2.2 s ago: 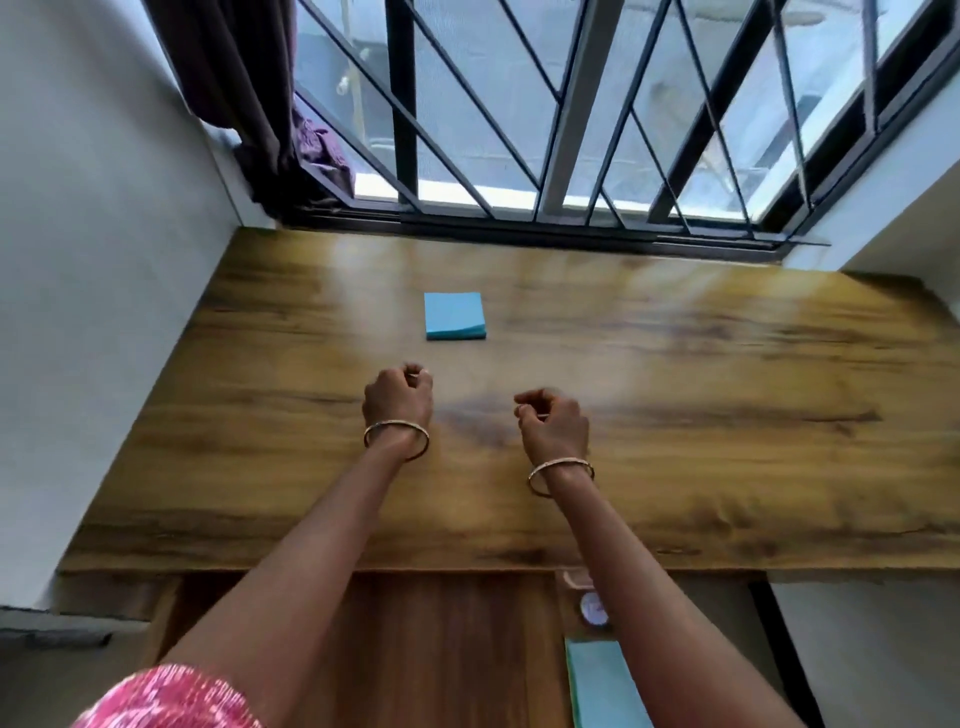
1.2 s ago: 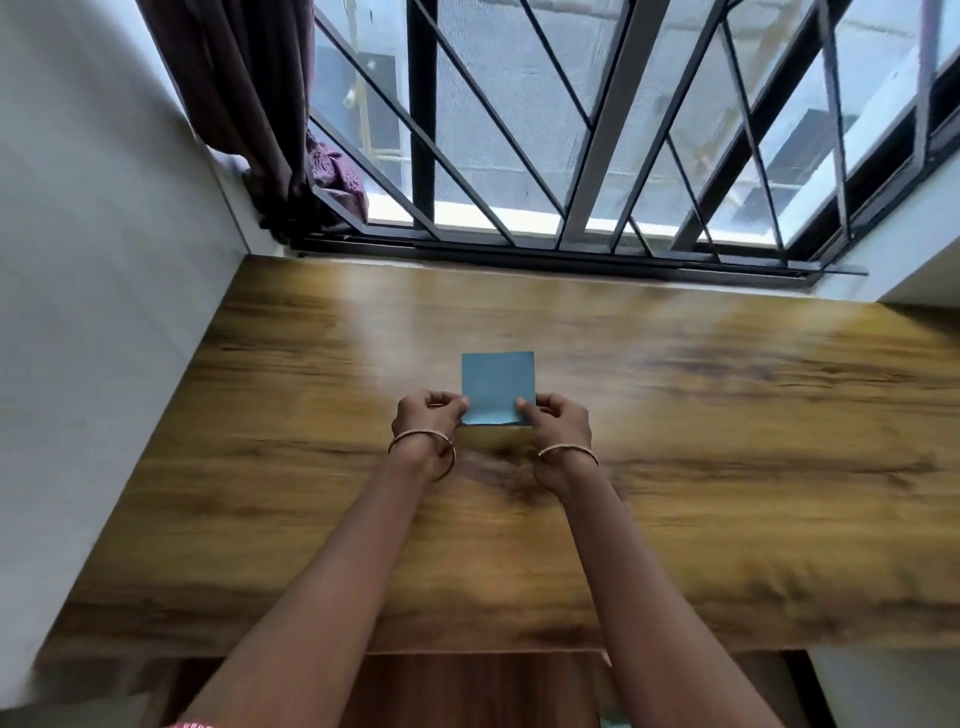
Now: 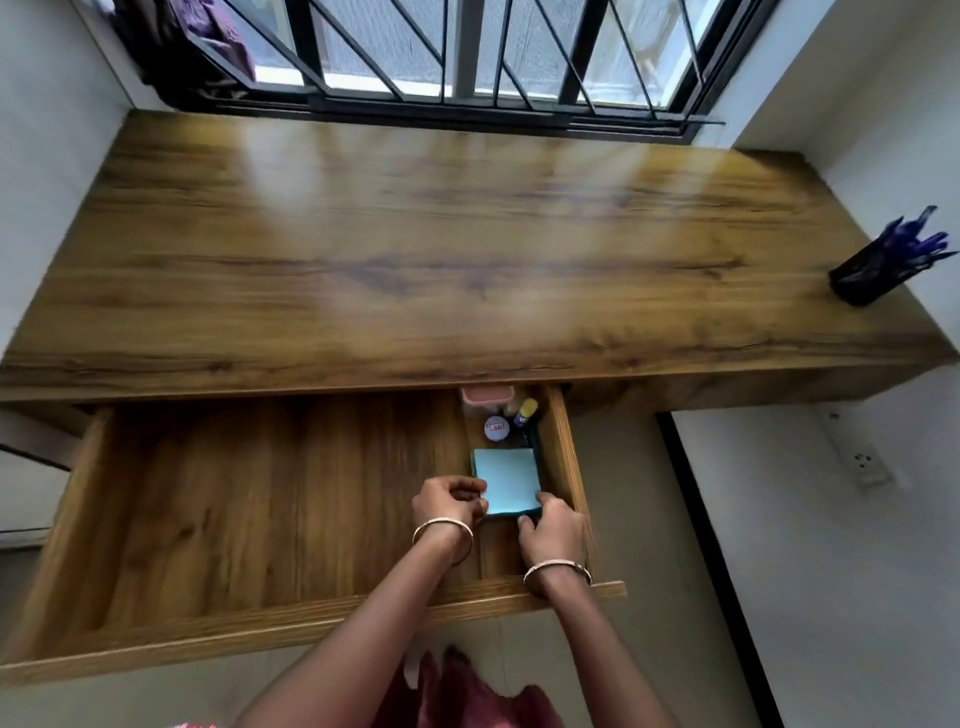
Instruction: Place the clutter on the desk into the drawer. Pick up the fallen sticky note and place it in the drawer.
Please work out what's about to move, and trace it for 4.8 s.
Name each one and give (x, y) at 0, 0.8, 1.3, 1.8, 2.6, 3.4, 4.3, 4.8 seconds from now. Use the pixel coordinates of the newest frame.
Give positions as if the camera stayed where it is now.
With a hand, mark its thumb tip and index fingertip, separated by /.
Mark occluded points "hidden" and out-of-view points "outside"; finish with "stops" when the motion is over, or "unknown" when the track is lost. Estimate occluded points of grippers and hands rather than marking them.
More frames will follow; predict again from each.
wooden desk drawer: (322, 518) (322, 518) (322, 518) (327, 450) (382, 410) (370, 407) stops
left hand: (486, 512)/(488, 493) (429, 531)/(432, 549) (339, 645)/(353, 663) (338, 530)/(355, 508) (350, 447)/(349, 407) outside outside outside
right hand: (528, 512)/(538, 492) (482, 594)/(472, 609) (447, 639)/(456, 629) (437, 510)/(439, 502) (432, 424)/(431, 403) outside outside outside

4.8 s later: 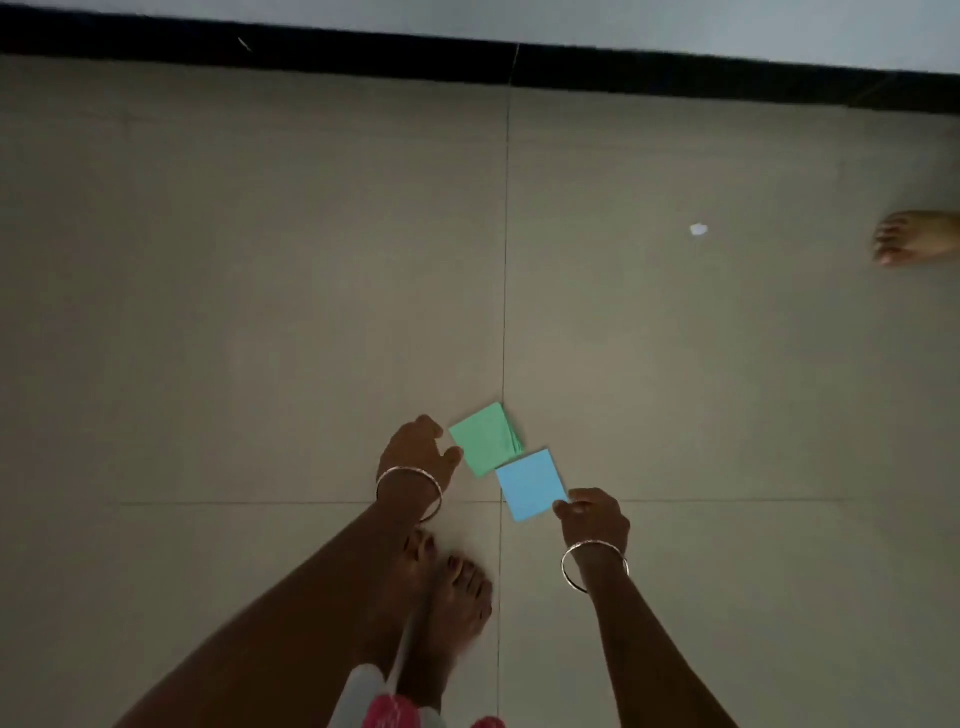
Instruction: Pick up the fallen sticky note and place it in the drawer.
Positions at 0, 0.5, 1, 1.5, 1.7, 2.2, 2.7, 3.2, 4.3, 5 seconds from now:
green sticky note pad: (486, 438) (493, 438) (474, 473) (246, 671) hidden hidden hidden hidden hidden hidden
blue sticky note pad: (531, 483) (527, 481) (524, 505) outside hidden hidden hidden hidden hidden hidden
left hand: (462, 450)/(440, 437) (487, 460)/(454, 419) (458, 459)/(448, 456) (156, 662)/(169, 622) unknown
right hand: (552, 507)/(560, 504) (508, 488)/(557, 470) (515, 506)/(535, 503) outside/(435, 677) unknown

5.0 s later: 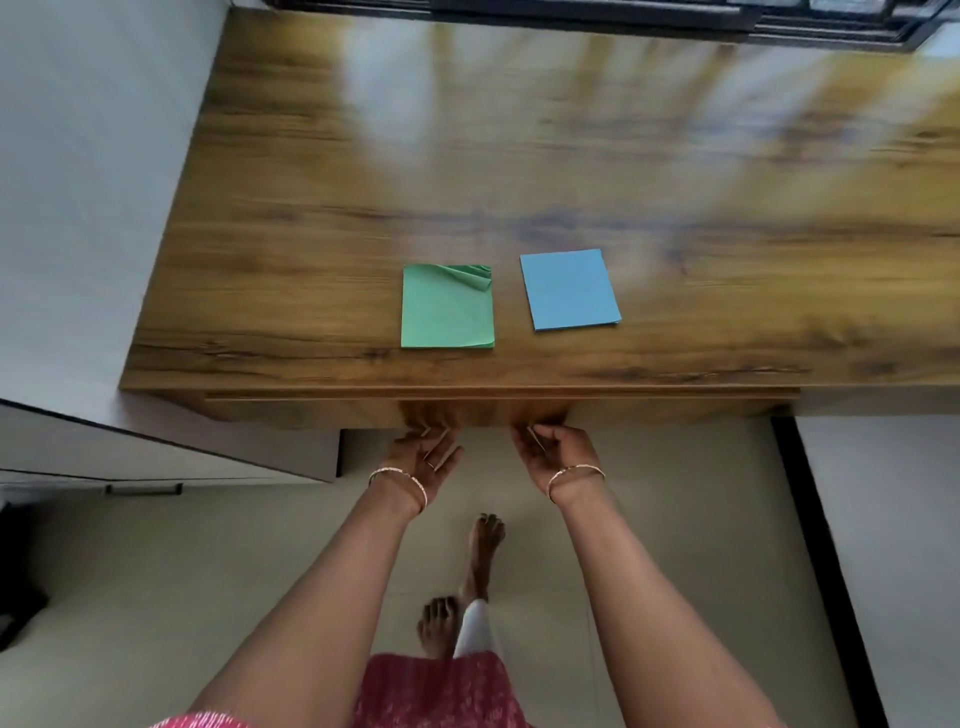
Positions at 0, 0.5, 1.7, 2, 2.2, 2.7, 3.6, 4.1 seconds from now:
wooden desk drawer: (495, 408) (511, 462) (536, 548) stops
green sticky note pad: (447, 306) (447, 306) (447, 306) (452, 303) (450, 303) (527, 328) hidden hidden
blue sticky note pad: (570, 290) (570, 290) (570, 290) (570, 286) (571, 286) (651, 326) (733, 523) (752, 502)
left hand: (443, 451)/(443, 429) (437, 565)/(437, 548) (459, 296)/(397, 328) (481, 308)/(391, 311) (474, 302)/(404, 319) (525, 348)/(529, 321) (654, 513)/(660, 493) (670, 512)/(654, 490)
right hand: (529, 437)/(534, 423) (539, 551)/(539, 539) (624, 320)/(626, 323) (552, 304)/(618, 278) (553, 308)/(616, 286) (628, 358)/(634, 316) (689, 522)/(718, 479) (724, 504)/(740, 473)

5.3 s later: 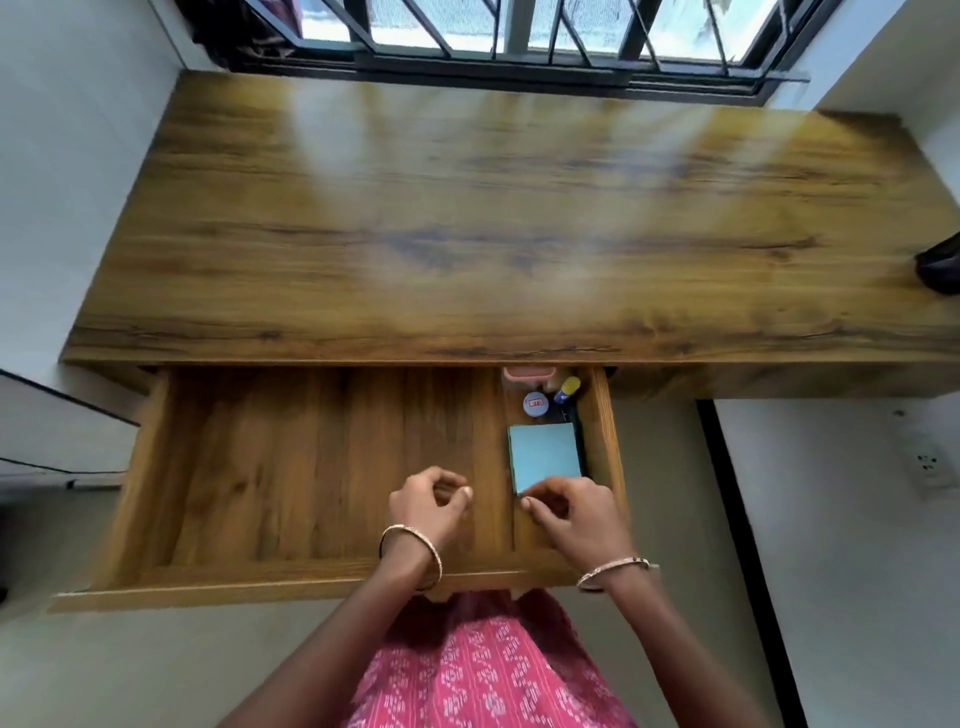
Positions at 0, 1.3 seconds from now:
wooden desk drawer: (367, 480) (371, 444)
left hand: (471, 492)/(470, 492) (337, 511)/(319, 485)
right hand: (523, 498)/(524, 490) (455, 508)/(482, 484)

